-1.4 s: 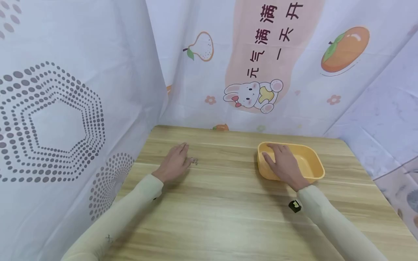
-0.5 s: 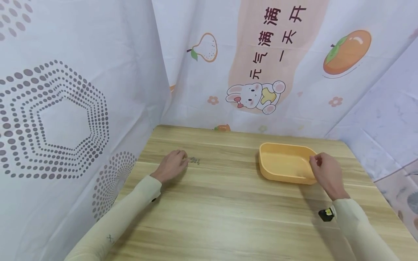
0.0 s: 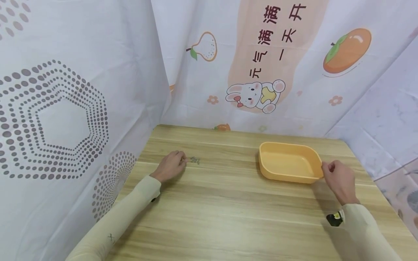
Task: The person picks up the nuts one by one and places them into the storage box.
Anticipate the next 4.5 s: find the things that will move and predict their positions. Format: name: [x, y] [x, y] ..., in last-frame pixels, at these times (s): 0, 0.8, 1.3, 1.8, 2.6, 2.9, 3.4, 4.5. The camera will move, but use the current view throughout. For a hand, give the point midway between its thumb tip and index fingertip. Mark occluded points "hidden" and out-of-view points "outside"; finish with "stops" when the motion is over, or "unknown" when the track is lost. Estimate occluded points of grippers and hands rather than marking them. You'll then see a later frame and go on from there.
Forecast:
left hand: [184, 162] [187, 163] [190, 165] [190, 165] [187, 163] [187, 164] [186, 162] [193, 160]

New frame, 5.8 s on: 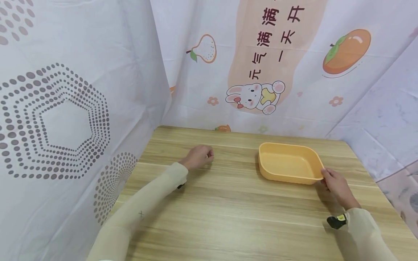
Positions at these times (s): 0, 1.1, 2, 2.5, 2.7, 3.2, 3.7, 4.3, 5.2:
small metal nut: [212, 158] [227, 157] [242, 157] [250, 156] [255, 156] [262, 161] [268, 166] [269, 169] [268, 172]
left hand: [210, 159] [226, 157] [241, 157] [249, 156] [253, 158] [262, 162] [267, 166] [267, 169] [264, 169]

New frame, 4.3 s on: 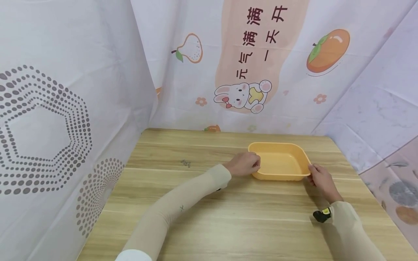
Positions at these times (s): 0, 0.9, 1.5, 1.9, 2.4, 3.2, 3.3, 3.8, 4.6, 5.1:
left hand: [257, 168] [254, 168] [234, 165] [219, 165] [201, 164] [180, 164] [180, 166] [180, 168] [178, 166] [178, 165]

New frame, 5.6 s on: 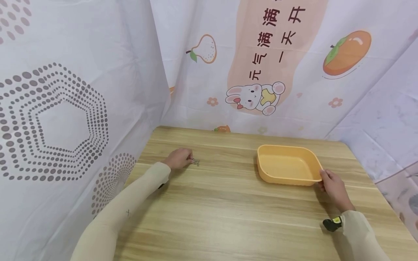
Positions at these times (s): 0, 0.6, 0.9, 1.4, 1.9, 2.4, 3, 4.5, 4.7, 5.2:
small metal nut: hidden hidden hidden hidden [187, 159] [189, 160] [190, 158] [205, 156] [206, 156] [209, 156]
left hand: [190, 162] [187, 161] [185, 161] [185, 161] [185, 161] [186, 160] [187, 159] [203, 156] [203, 157] [207, 156]

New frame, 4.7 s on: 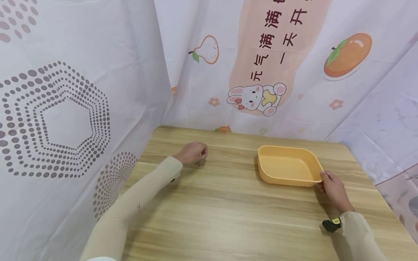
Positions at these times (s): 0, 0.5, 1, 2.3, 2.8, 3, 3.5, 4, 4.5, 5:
small metal nut: [206, 156] [209, 156] [212, 157] [226, 156] [235, 156] [237, 156] [245, 157] [254, 161] [257, 162] [260, 165]
left hand: [204, 156] [207, 156] [210, 156] [224, 155] [232, 156] [235, 156] [242, 157] [252, 162] [256, 163] [260, 165]

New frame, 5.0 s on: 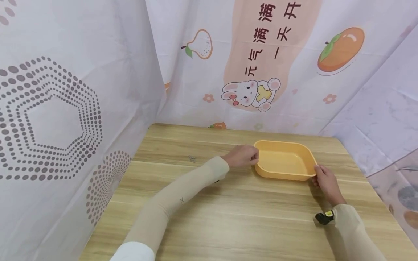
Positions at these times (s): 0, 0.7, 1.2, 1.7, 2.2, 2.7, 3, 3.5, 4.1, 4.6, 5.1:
small metal nut: [257, 161] [261, 165] [284, 172] stops
left hand: [255, 161] [258, 165] [258, 165] [254, 164] [243, 163] [231, 158] [223, 157] [209, 155] [196, 152] [183, 152] [182, 156]

